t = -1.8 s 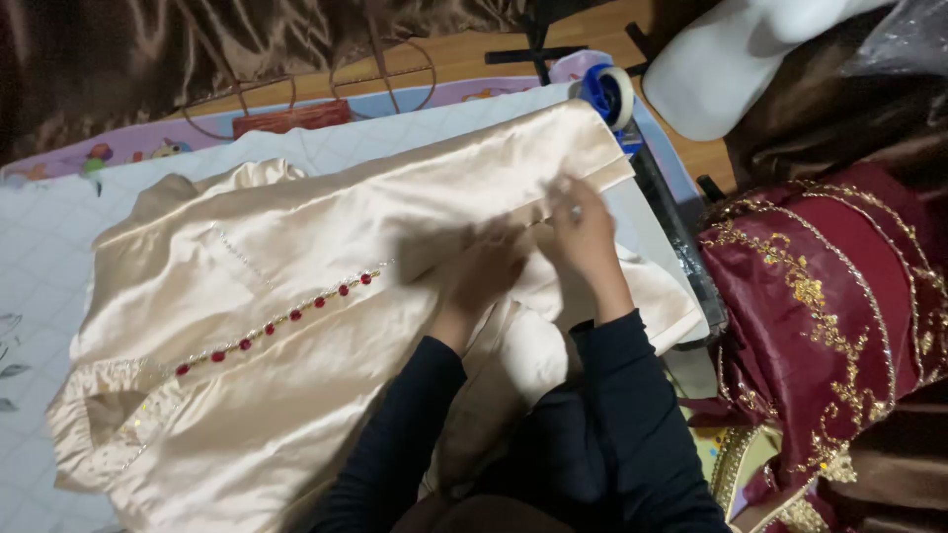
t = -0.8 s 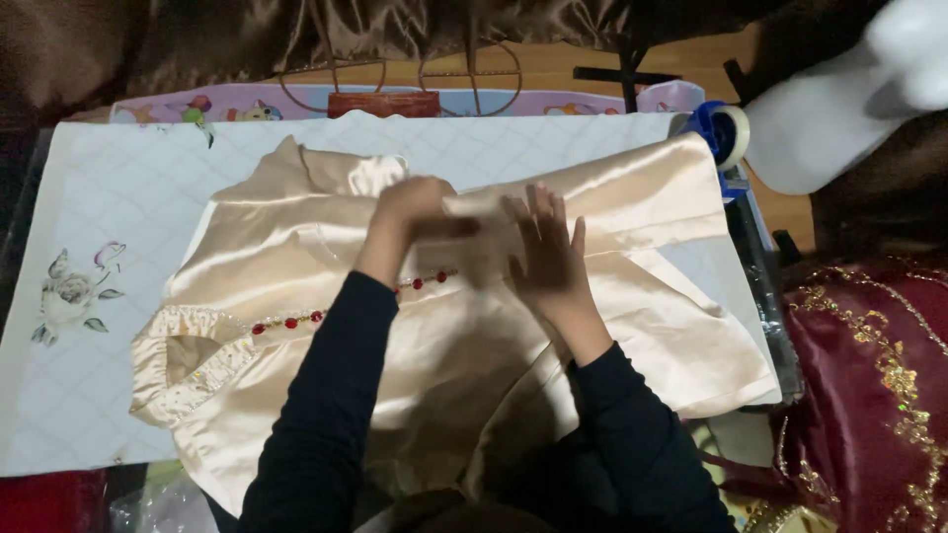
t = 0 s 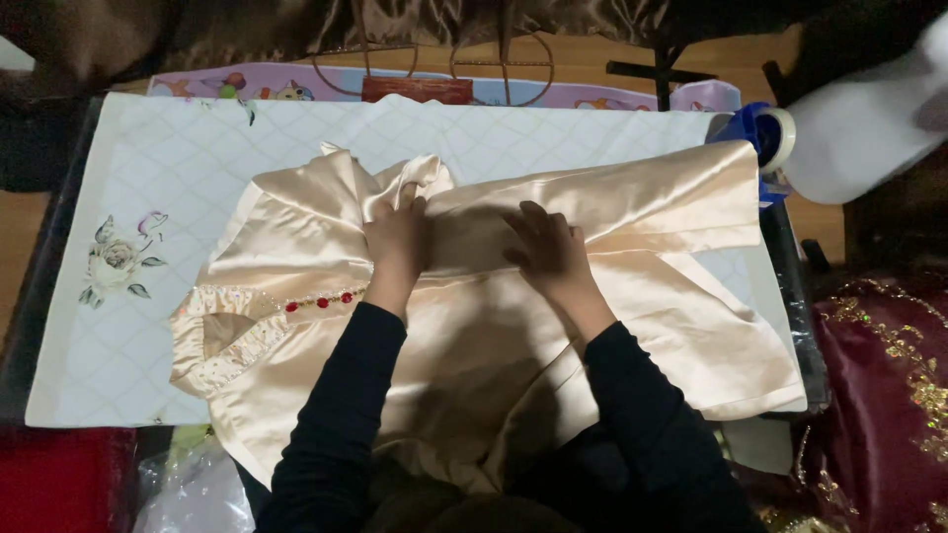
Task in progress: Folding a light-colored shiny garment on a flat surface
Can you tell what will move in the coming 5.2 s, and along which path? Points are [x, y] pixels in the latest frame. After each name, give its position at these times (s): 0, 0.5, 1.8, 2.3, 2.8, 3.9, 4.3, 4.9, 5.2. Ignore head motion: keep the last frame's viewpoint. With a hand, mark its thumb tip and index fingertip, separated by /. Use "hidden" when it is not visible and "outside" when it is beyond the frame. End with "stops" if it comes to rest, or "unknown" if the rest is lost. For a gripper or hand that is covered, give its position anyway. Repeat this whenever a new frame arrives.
cream satin shirt with red buttons: [477, 293] [476, 291] [478, 278] [491, 273] [502, 272] [509, 284] [495, 275] [495, 296] [500, 284]
left hand: [415, 222]/[425, 201] [405, 189]/[393, 199] [413, 186]/[371, 158] [396, 177]/[365, 129] [410, 212]/[396, 181] [430, 205]/[408, 167] [434, 246]/[435, 225] [410, 290]/[407, 277] [423, 333]/[414, 295]
right hand: [509, 260]/[507, 218] [491, 226]/[500, 213] [431, 136]/[426, 97] [427, 208]/[432, 173] [440, 227]/[437, 189] [442, 231]/[446, 192] [450, 266]/[453, 239] [479, 300]/[480, 288] [453, 325]/[460, 294]

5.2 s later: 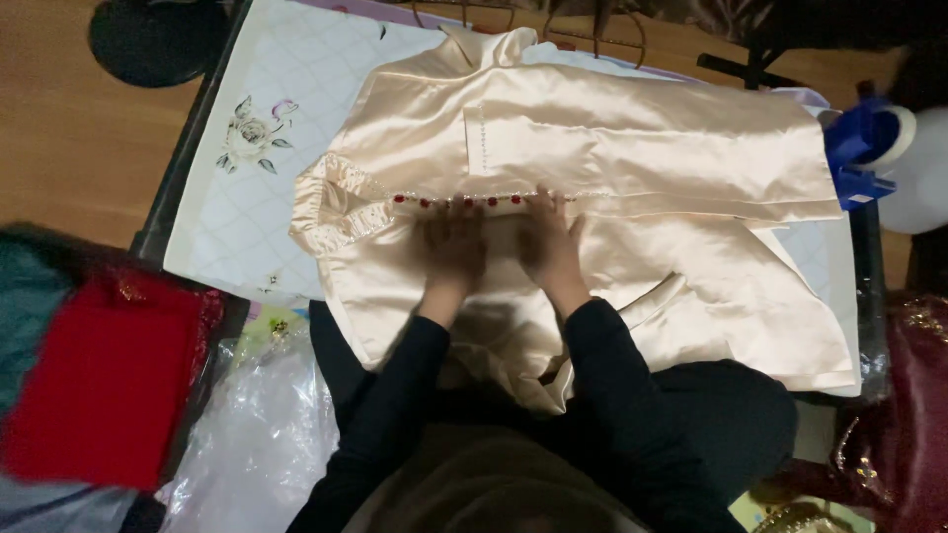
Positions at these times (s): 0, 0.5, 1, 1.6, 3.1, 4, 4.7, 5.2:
cream satin shirt with red buttons: [563, 207] [566, 209] [569, 216] [550, 214] [529, 206] [517, 204] [517, 211] [526, 214]
left hand: [485, 246]/[482, 211] [416, 259]/[400, 224] [364, 269]/[338, 259] [336, 147]/[307, 95] [476, 265]/[466, 224] [667, 331]/[677, 283] [669, 337]/[680, 290] [674, 324]/[680, 286]
right hand: [516, 236]/[526, 210] [503, 242]/[510, 205] [482, 253]/[498, 215] [451, 264]/[452, 216] [630, 317]/[642, 279] [706, 295]/[716, 281] [727, 289]/[734, 287] [777, 272]/[822, 240]

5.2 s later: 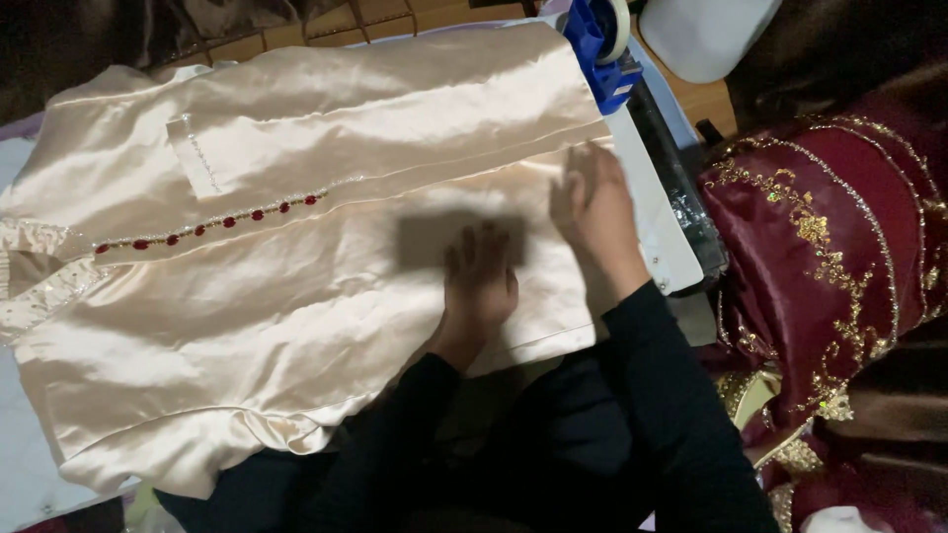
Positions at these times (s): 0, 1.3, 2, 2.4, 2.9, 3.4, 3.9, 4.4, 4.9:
cream satin shirt with red buttons: [318, 230] [339, 221] [332, 232] [320, 234] [313, 227] [313, 229] [315, 228] [316, 228] [328, 227]
left hand: [517, 273]/[507, 235] [464, 257]/[451, 220] [509, 358]/[523, 314] [470, 253]/[463, 262] [503, 232]/[496, 227] [475, 220]/[481, 206] [468, 195]/[479, 183] [466, 225]/[453, 216] [400, 309]/[392, 283]
right hand: [570, 187]/[590, 143] [527, 241]/[534, 201] [528, 377]/[514, 292] [601, 264]/[590, 230] [609, 202]/[624, 191] [622, 214]/[616, 205] [569, 205]/[603, 190] [481, 229]/[486, 181] [451, 247]/[438, 199]

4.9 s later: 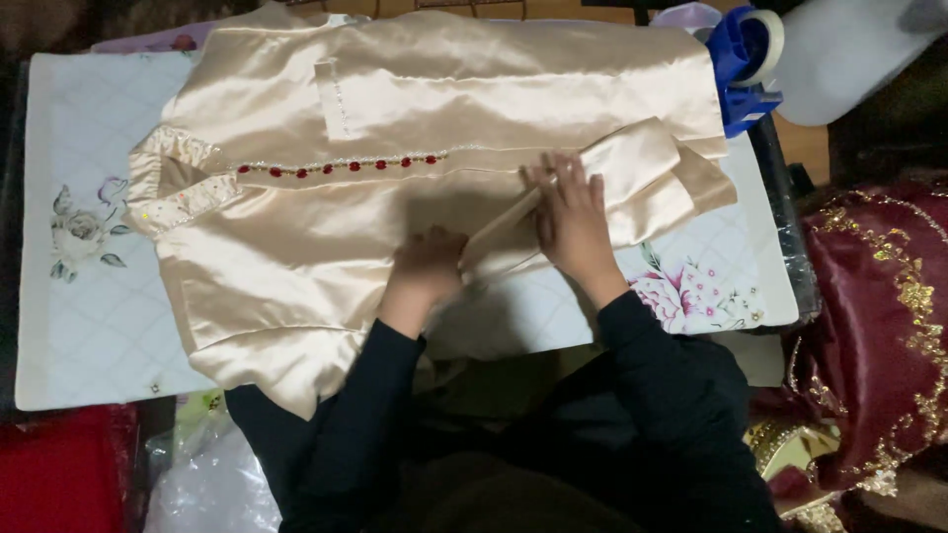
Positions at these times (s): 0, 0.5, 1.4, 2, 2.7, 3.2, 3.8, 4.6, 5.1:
cream satin shirt with red buttons: [422, 178] [419, 181] [425, 172] [427, 168] [432, 170] [432, 173] [445, 166] [457, 153] [447, 147]
left hand: [470, 271]/[464, 245] [462, 234]/[453, 247] [464, 238]/[436, 232] [404, 206]/[407, 209] [351, 326]/[322, 270] [288, 306]/[282, 271] [299, 183]/[257, 160] [246, 245]/[224, 226] [346, 237]/[336, 235]
right hand: [536, 219]/[535, 170] [522, 222]/[532, 180] [480, 217]/[473, 205] [486, 206]/[483, 189] [442, 201]/[439, 198] [430, 239]/[407, 210] [427, 196]/[421, 192] [448, 166]/[439, 171] [434, 179]/[434, 176]

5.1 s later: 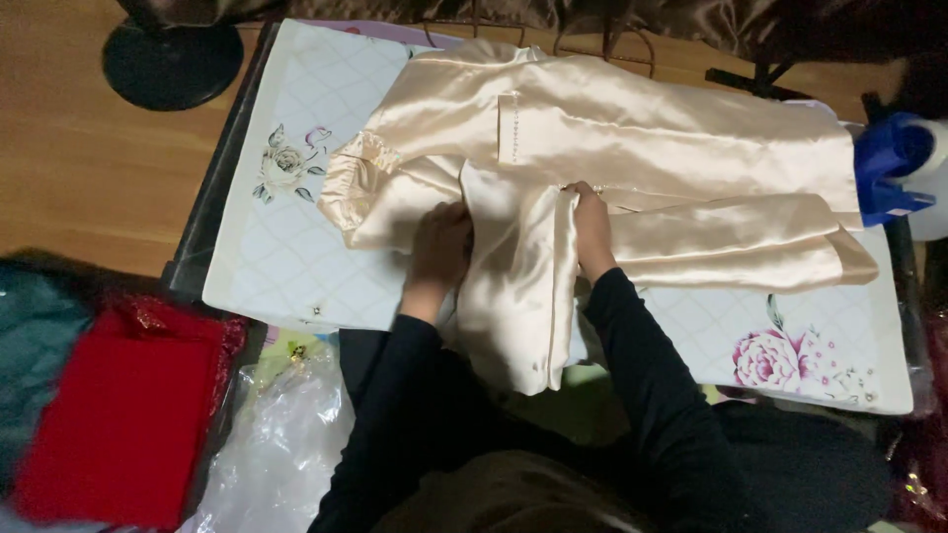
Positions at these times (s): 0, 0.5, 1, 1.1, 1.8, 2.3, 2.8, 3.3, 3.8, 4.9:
cream satin shirt with red buttons: [585, 170] [590, 171] [589, 169] [584, 169] [557, 167] [565, 178] [567, 175] [563, 174] [571, 165] [575, 165]
left hand: [477, 230]/[470, 226] [501, 211]/[466, 180] [532, 252]/[516, 215] [558, 262]/[550, 244] [551, 209]/[571, 241] [557, 179]/[569, 207] [510, 206]/[534, 204] [551, 185]/[533, 198] [533, 217]/[496, 224] [397, 193]/[362, 182]
right hand: [563, 196]/[561, 193] [583, 272]/[593, 270] [644, 222]/[645, 209] [644, 193]/[644, 174] [623, 258]/[565, 286] [726, 233]/[717, 230] [713, 257]/[711, 247] [724, 266]/[748, 253] [578, 276]/[567, 245] [577, 265]/[578, 212]

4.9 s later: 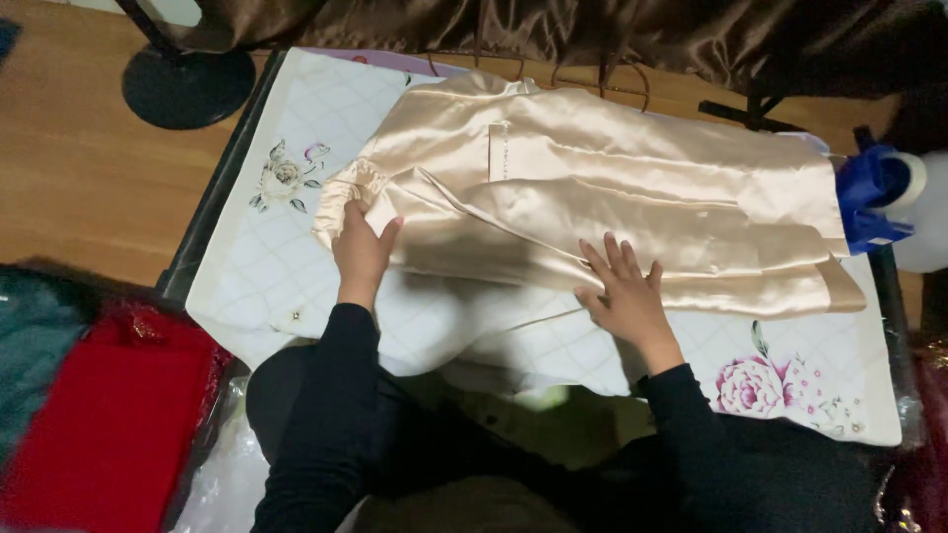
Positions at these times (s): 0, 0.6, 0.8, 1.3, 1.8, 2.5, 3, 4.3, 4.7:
cream satin shirt with red buttons: [578, 200] [575, 210] [581, 215] [576, 204] [582, 205] [580, 212] [579, 227] stops
left hand: [401, 223]/[367, 212] [493, 280]/[484, 253] [499, 287]/[491, 272] [504, 299]/[493, 269] [469, 217]/[457, 221] [441, 204]/[440, 202] [532, 261]/[529, 230] [559, 292]/[565, 252] [555, 295]/[562, 251]
right hand: [579, 299]/[581, 246] [534, 294]/[516, 259] [552, 281]/[550, 242] [540, 283]/[548, 238] [558, 267]/[552, 225] [577, 289]/[572, 241] [628, 317]/[626, 268] [567, 275]/[564, 243] [665, 281]/[675, 248]

